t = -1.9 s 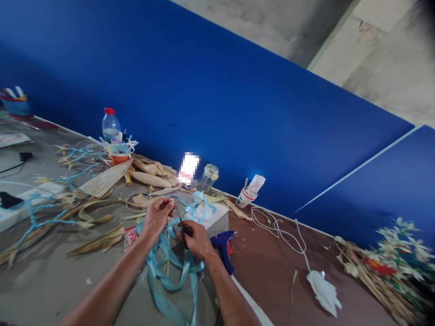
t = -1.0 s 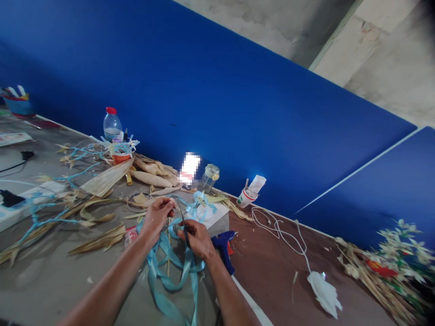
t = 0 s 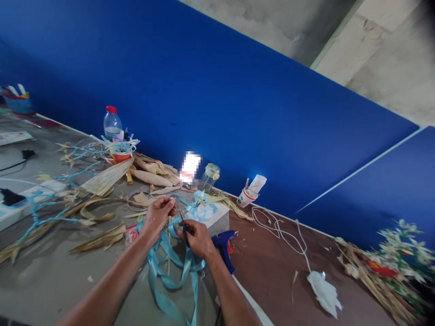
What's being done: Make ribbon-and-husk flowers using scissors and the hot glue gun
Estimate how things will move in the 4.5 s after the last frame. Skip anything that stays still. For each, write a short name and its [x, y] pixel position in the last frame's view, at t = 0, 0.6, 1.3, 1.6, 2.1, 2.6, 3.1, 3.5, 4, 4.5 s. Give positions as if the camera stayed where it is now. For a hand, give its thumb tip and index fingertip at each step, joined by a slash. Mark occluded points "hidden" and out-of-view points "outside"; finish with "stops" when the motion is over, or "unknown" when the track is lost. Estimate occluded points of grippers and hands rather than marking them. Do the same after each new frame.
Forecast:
small corn husk piece: [173, 205] [174, 204] [174, 204] [171, 201] [171, 197] [170, 201] [169, 202] [177, 200] [183, 204] [186, 205]
left hand: [179, 199]/[175, 203] [179, 199]/[176, 204] [179, 199]/[176, 204] [175, 198]/[171, 200] [172, 198]/[168, 197] [171, 198]/[165, 198] [171, 198]/[167, 197] [176, 200]/[172, 199] [183, 203]/[182, 204] [188, 209]/[184, 203]
right hand: [179, 233]/[177, 228] [181, 231]/[179, 225] [180, 232]/[178, 227] [184, 225]/[185, 219] [183, 228]/[186, 220] [179, 216]/[181, 217] [172, 217]/[174, 215] [180, 200]/[177, 200] [191, 201]/[189, 205] [189, 204]/[187, 203]

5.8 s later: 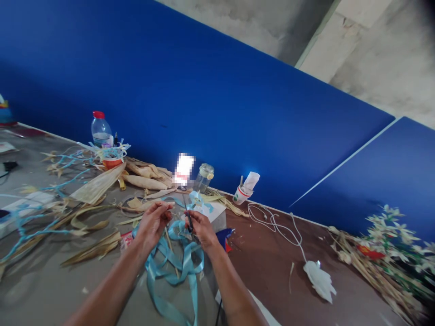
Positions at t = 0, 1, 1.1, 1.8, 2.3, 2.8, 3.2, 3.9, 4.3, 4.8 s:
black-handled scissors: [189, 219] [177, 226] [177, 227] [187, 228] [190, 235] stops
small corn husk piece: [171, 206] [173, 209] [173, 210] [176, 209] [182, 215] [186, 215] [183, 215] [170, 215] [180, 216] [171, 204]
thin wooden stick: [172, 251] [172, 251] [172, 251] [172, 251] [172, 251] hidden hidden hidden hidden [163, 258]
left hand: [171, 204]/[165, 205] [175, 208]/[171, 208] [174, 208]/[171, 208] [179, 209]/[173, 204] [180, 214]/[175, 199] [182, 221]/[183, 203] [183, 220]/[184, 203] [168, 223]/[165, 228] [186, 217]/[182, 222] [176, 207]/[173, 213]
right hand: [185, 218]/[182, 213] [174, 230]/[173, 223] [174, 230]/[173, 224] [188, 237]/[190, 226] [188, 219]/[185, 217] [188, 208]/[190, 212] [183, 215]/[185, 218] [189, 209]/[191, 213] [184, 209]/[183, 212] [165, 230]/[169, 228]

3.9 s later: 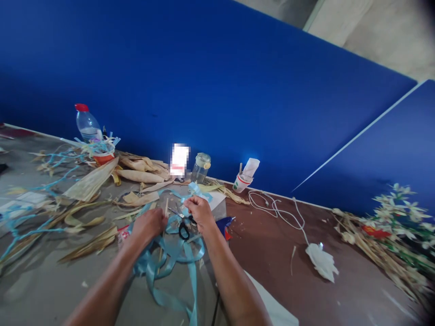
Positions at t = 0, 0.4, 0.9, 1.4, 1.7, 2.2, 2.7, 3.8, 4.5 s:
small corn husk piece: [167, 207] [175, 208] [165, 197] [166, 196] [173, 202] [180, 204] [179, 204] [175, 202] [180, 212]
thin wooden stick: hidden hidden [161, 250] [178, 203] [185, 210] [190, 211] [183, 207] [205, 205] [185, 215]
left hand: [166, 216]/[162, 221] [181, 209]/[178, 214] [170, 199]/[168, 205] [170, 199]/[168, 206] [177, 204]/[172, 211] [181, 205]/[177, 210] [180, 207]/[174, 213] [177, 205]/[172, 211] [182, 213]/[178, 217]
right hand: [185, 201]/[187, 205] [179, 201]/[179, 204] [163, 223]/[167, 221] [178, 206]/[178, 208] [177, 200]/[178, 201] [182, 198]/[180, 206] [182, 207]/[176, 210] [199, 194]/[198, 207] [178, 206]/[184, 221]

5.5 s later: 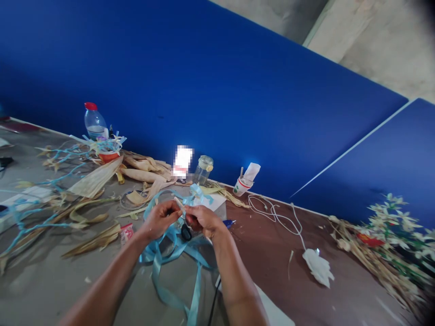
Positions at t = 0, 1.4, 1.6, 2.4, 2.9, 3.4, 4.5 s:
small corn husk piece: [183, 212] [196, 199] [217, 195] [228, 192] [226, 192] [216, 195] [199, 197]
thin wooden stick: [188, 216] [184, 246] stops
left hand: [184, 211]/[179, 216] [185, 207]/[180, 212] [184, 203]/[177, 212] [200, 206]/[200, 205] [192, 204]/[192, 206] [192, 206]/[191, 205] [192, 200]/[192, 197]
right hand: [182, 205]/[190, 220] [197, 198]/[196, 202] [218, 191]/[217, 194] [228, 189]/[226, 191] [226, 189]/[225, 193] [217, 193]/[215, 194] [210, 199]/[213, 199]

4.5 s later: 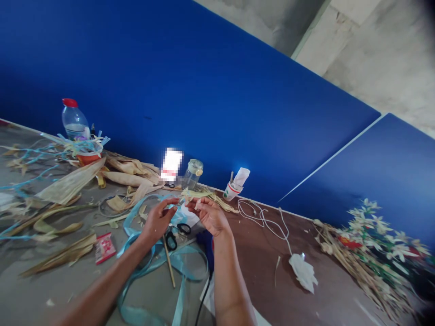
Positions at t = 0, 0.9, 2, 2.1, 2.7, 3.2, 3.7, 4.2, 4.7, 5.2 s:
blue hot glue gun: [205, 241] [205, 241] [205, 241] [205, 241] [205, 241] [205, 241] [205, 241] [205, 241] [208, 240] [213, 230]
small corn husk piece: [186, 204] [184, 203] [182, 207] [182, 207] [181, 208] [182, 209] [179, 210] [179, 207] [176, 207] [175, 207]
left hand: [179, 206]/[179, 203] [177, 207]/[178, 205] [178, 211]/[178, 215] [178, 211]/[178, 215] [178, 212]/[179, 215] [178, 214]/[180, 213] [178, 213]/[177, 212] [176, 211]/[176, 213] [175, 209]/[174, 210] [174, 210]/[174, 209]
right hand: [197, 206]/[200, 207] [195, 204]/[197, 206] [188, 204]/[189, 207] [186, 204]/[188, 208] [185, 205]/[185, 208] [185, 206]/[186, 209] [182, 208]/[184, 212] [187, 206]/[188, 204] [209, 244]/[212, 240] unknown

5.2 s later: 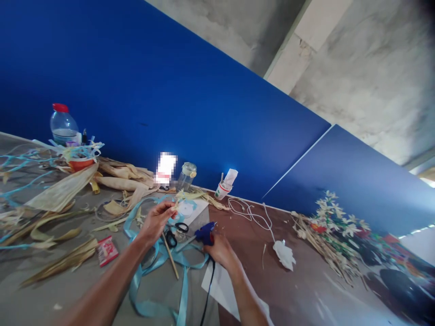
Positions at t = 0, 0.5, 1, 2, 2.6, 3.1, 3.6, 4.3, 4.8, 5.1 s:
blue hot glue gun: [208, 226] [213, 214] [199, 214] [196, 214] stops

